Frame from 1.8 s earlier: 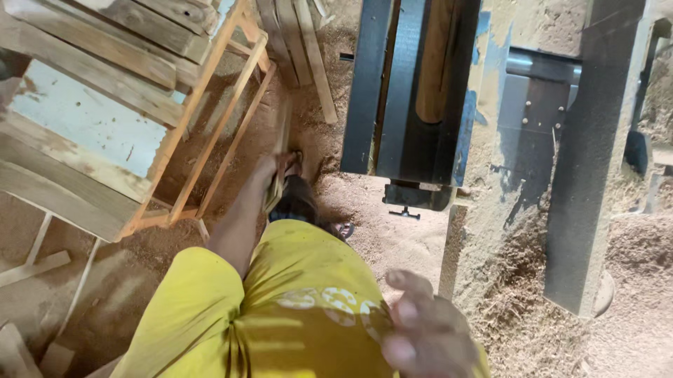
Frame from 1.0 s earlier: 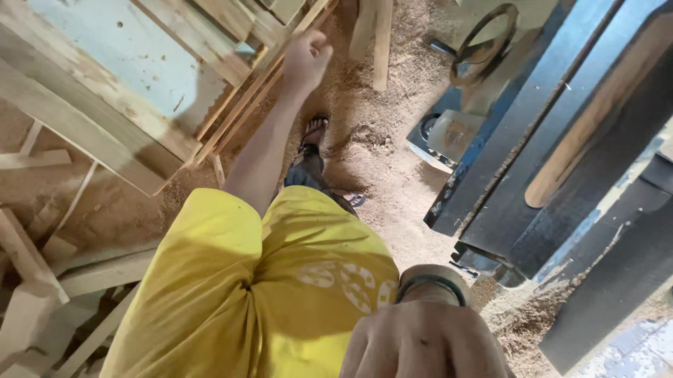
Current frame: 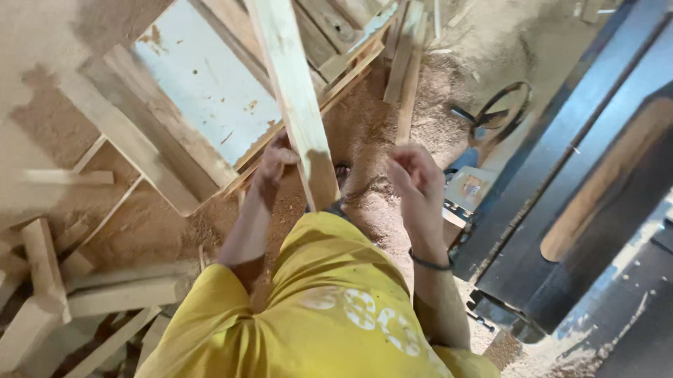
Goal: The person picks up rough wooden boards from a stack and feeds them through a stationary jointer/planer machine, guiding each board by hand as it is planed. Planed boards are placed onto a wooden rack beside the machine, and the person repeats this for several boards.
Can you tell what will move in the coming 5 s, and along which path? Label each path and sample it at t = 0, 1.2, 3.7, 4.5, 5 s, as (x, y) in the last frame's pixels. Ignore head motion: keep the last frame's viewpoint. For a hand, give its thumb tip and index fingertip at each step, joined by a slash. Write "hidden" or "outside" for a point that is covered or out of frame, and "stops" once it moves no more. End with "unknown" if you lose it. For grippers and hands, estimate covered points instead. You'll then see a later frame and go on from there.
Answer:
pale wooden board: (294, 100) outside outside outside outside
left hand: (300, 156)/(313, 126) (672, 279)/outside unknown

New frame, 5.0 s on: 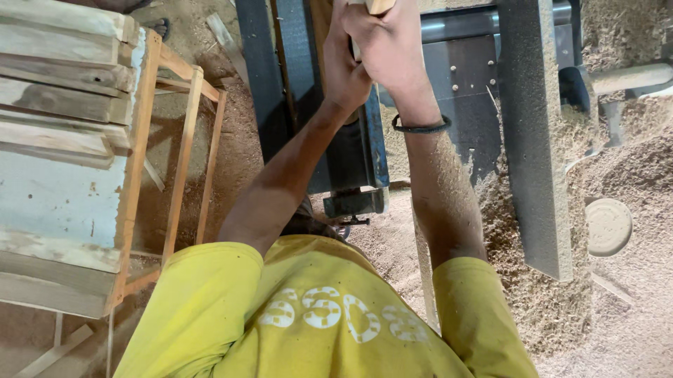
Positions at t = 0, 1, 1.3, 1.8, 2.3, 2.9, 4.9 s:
pale wooden board: (368, 13) outside outside (206, 130) (233, 163) (146, 35) hidden
tan wooden board: (55, 136) (55, 136) (55, 136) (55, 136) (55, 136) (52, 132) (380, 22)
left hand: (378, 41)/outside outside outside (243, 162)/(224, 154) (248, 162)/(229, 151) (72, 120)/(60, 145) (407, 68)/(369, 6)

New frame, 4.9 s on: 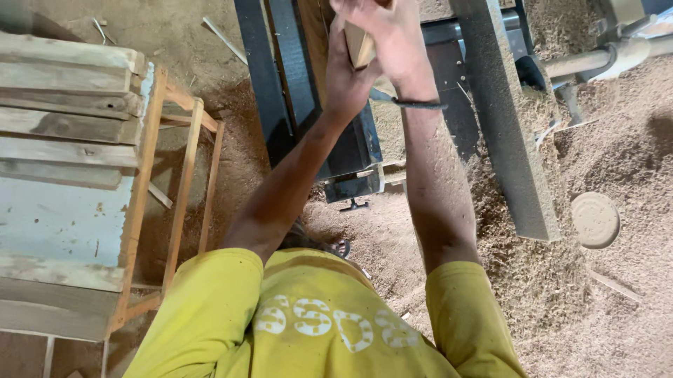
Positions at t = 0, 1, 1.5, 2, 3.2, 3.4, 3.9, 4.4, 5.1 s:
tan wooden board: (361, 31) outside outside outside (360, 19) (353, 9) outside (214, 39) (75, 228)
left hand: (387, 58)/(351, 9) (353, 12)/outside outside unknown
right hand: (346, 12)/(345, 10) outside unknown

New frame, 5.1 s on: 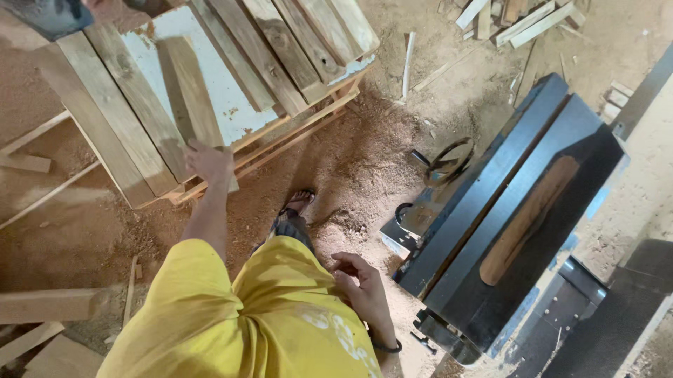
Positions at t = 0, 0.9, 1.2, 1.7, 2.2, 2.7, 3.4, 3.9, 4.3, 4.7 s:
tan wooden board: (196, 103) (172, 106) stops
grained wooden board: (233, 58) (219, 41) (233, 81) (469, 208) (577, 377) (621, 332) (604, 298) (612, 278) (622, 262) (607, 211)
left hand: (231, 148)/(191, 138) (244, 83)/(240, 83) (245, 145)/(240, 143) (349, 233)/(390, 254) (476, 360)/(488, 352) (583, 352)/(648, 306) (568, 308)/(587, 279) (574, 287)/(596, 266) (593, 273)/(610, 252) (617, 228)/(636, 205)
right hand: (338, 278)/(335, 261) (331, 218)/(331, 208) (326, 202)/(327, 188) (427, 229)/(465, 204) outside outside (623, 310)/(628, 318) (632, 294)/(637, 302) (643, 271)/(641, 283) unknown

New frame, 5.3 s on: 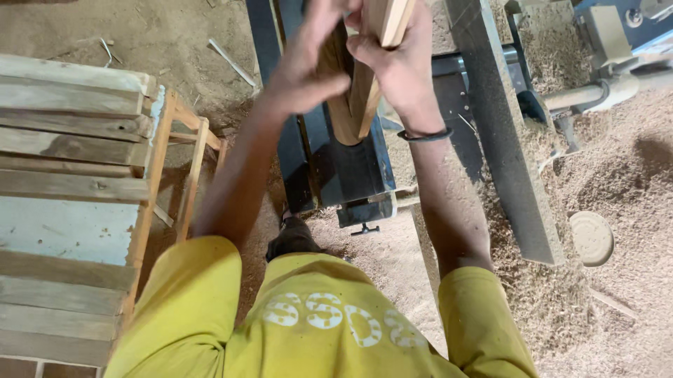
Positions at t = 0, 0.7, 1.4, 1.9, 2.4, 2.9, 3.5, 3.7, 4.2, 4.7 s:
grained wooden board: (379, 53) (375, 64) (364, 38) (356, 7) (238, 130) (160, 211) (63, 242) stops
grey knotty wooden board: (74, 186) (74, 186) (74, 186) (74, 186) (74, 186) (74, 186) (68, 187) (67, 185) (109, 184) (265, 81)
left hand: (356, 68)/outside (379, 97)/(364, 62) (371, 65)/(363, 45) (363, 27)/(354, 8) unknown
right hand: (354, 41)/(358, 11) (361, 67)/(369, 57) (359, 39)/(358, 22) (345, 6)/outside (378, 44)/outside (274, 255)/(263, 245) (220, 232)/(215, 223) (220, 228)/(218, 220) (199, 204)/(193, 196) (212, 68)/(205, 47)

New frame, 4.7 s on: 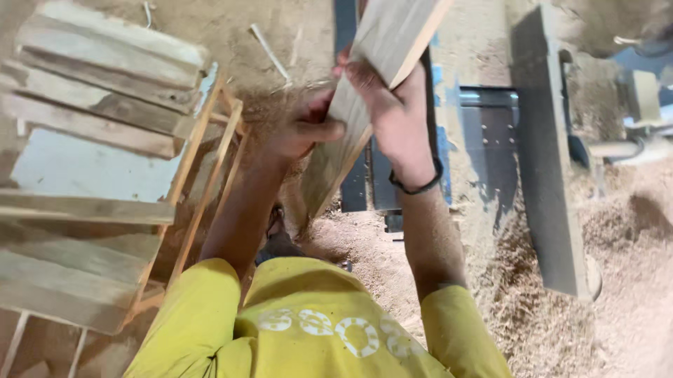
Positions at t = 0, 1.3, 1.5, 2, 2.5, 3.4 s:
grey knotty wooden board: (363, 89) (463, 71) (463, 75) (450, 58) (450, 36) (483, 65)
left hand: (341, 136)/(354, 101) (463, 118)/(454, 84) (464, 116)/(457, 85) (453, 94)/(450, 67) (459, 67)/(456, 43) unknown
right hand: (355, 75)/(351, 54) (469, 91)/(486, 63) (465, 88)/(482, 63) (466, 68)/(475, 41) (465, 37)/(474, 7) (490, 55)/(500, 10)

